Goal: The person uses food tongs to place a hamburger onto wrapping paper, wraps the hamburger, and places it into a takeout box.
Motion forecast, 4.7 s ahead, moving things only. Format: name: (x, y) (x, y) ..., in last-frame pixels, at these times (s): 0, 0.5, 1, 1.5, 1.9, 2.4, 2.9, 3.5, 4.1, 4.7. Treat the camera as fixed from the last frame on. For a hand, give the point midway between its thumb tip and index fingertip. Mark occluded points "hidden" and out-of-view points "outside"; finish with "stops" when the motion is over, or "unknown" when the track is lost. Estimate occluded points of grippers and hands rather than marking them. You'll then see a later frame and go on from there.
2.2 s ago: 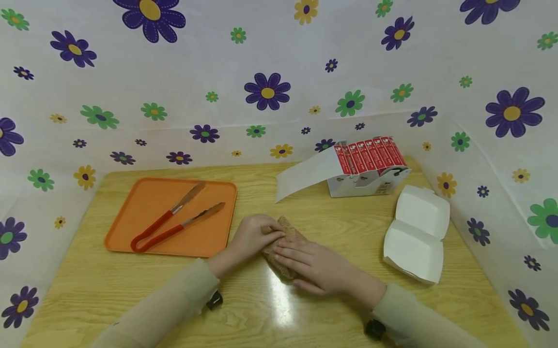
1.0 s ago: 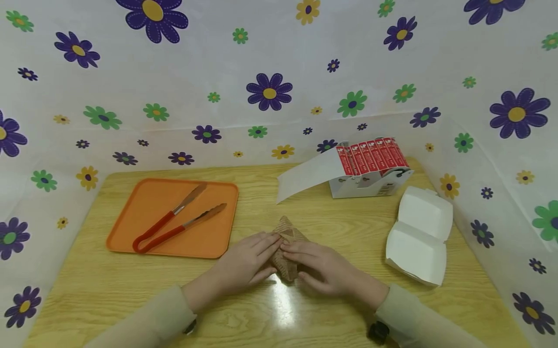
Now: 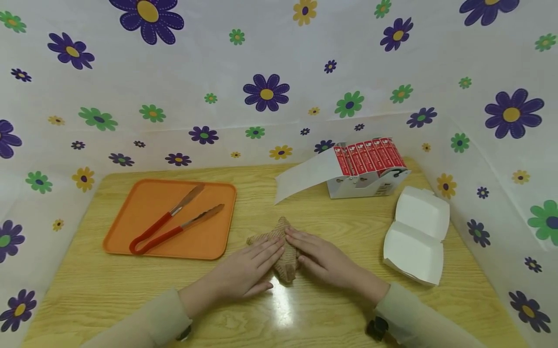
red sticker label: (342, 160) (342, 160) (342, 160) (341, 162) (341, 163) (342, 164) (341, 164) (339, 164) (316, 175) (300, 221)
right hand: (293, 244) (304, 222) (337, 160) (340, 147) (339, 150) (340, 150) (339, 150) (332, 146) (314, 159) (298, 205)

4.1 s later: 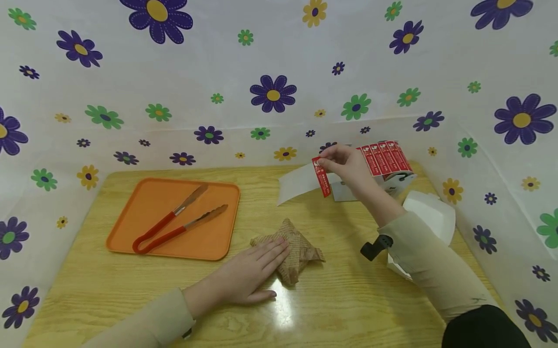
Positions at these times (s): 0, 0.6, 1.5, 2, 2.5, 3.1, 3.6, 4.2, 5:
red sticker label: (322, 177) (306, 223) (298, 243) (296, 242) (289, 238) (295, 247) stops
right hand: (320, 161) (303, 207) (290, 227) (288, 229) (286, 234) (290, 241) (287, 238) (294, 240) (292, 245)

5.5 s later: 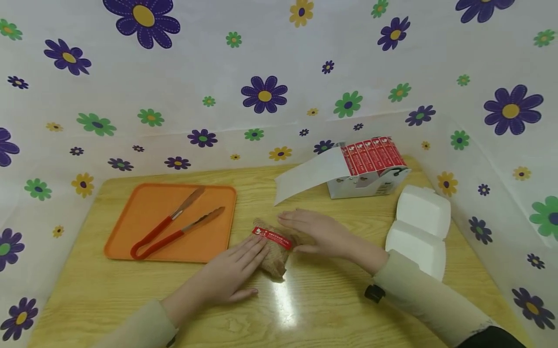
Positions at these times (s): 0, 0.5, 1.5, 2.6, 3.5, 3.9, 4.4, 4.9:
red sticker label: (273, 238) (262, 231) stops
clamshell takeout box: (418, 231) (418, 231) (418, 231) (437, 230) (360, 214) (329, 222) (318, 229) (318, 229)
left hand: (267, 266) (264, 262) (264, 261) (263, 257) (264, 256) (264, 256) (262, 256) (259, 252)
right hand: (288, 233) (365, 210) (444, 239) (460, 235) (383, 214) (352, 220) (341, 229) (347, 225)

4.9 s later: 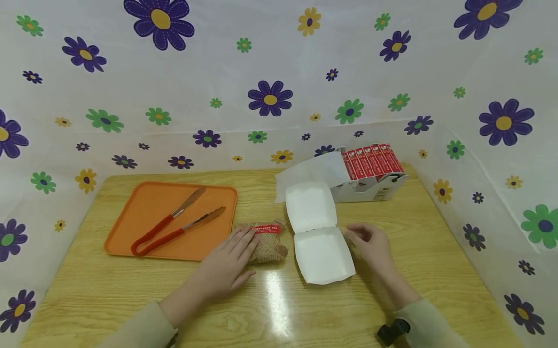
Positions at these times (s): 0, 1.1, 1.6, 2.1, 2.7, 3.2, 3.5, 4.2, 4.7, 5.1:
hamburger wrapped in brown paper: (262, 242) (257, 244) (257, 246) (268, 238) (316, 241) (322, 250) (317, 253) stops
red sticker label: (262, 229) (257, 232) (257, 234) (268, 225) (315, 227) (321, 239) (318, 242) (316, 239) stops
left hand: (259, 251) (246, 240) (250, 242) (260, 236) (307, 241) (312, 249) (308, 248) (305, 250) stops
right hand: (346, 228) (273, 235) (270, 239) (280, 230) (328, 231) (329, 243) (328, 244) (332, 246) (330, 248) (327, 248)

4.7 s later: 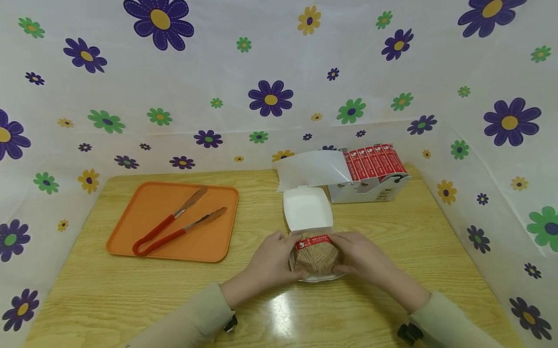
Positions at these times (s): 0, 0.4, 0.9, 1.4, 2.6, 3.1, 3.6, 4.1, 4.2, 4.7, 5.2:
hamburger wrapped in brown paper: (315, 253) (316, 253) (314, 249) (308, 254) (308, 256) (303, 262) (293, 257) stops
red sticker label: (313, 241) (314, 240) (312, 236) (307, 241) (307, 241) (302, 248) (292, 243) (290, 239) (290, 239) hidden hidden
clamshell takeout box: (312, 233) (312, 233) (312, 230) (307, 234) (304, 234) (298, 239) (291, 236) (290, 239) (291, 242) (290, 248) (292, 249)
left hand: (305, 253) (304, 254) (304, 247) (295, 250) (282, 214) (273, 212) (265, 208) (269, 214) (269, 218) (276, 245) (277, 251)
right hand: (331, 249) (328, 249) (325, 246) (321, 251) (321, 212) (317, 212) (313, 206) (316, 210) (317, 214) (314, 233) (313, 252)

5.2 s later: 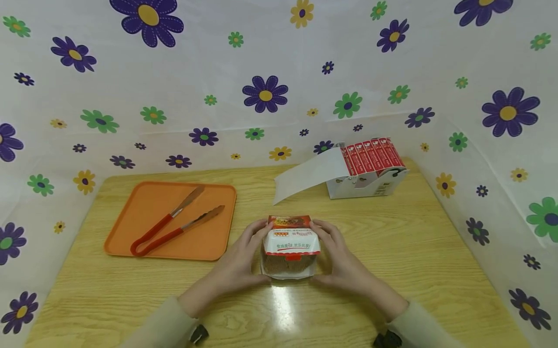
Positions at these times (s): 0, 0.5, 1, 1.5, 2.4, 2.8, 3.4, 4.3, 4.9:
clamshell takeout box: (290, 246) (291, 240) (292, 238) (291, 234) (287, 231) (287, 227) (286, 228) stops
left hand: (275, 248) (280, 241) (282, 241) (282, 238) (280, 222) (287, 216) (286, 216) (287, 222) (286, 224)
right hand: (311, 249) (310, 244) (309, 243) (308, 242) (306, 221) (304, 215) (291, 216) (291, 219) (296, 219)

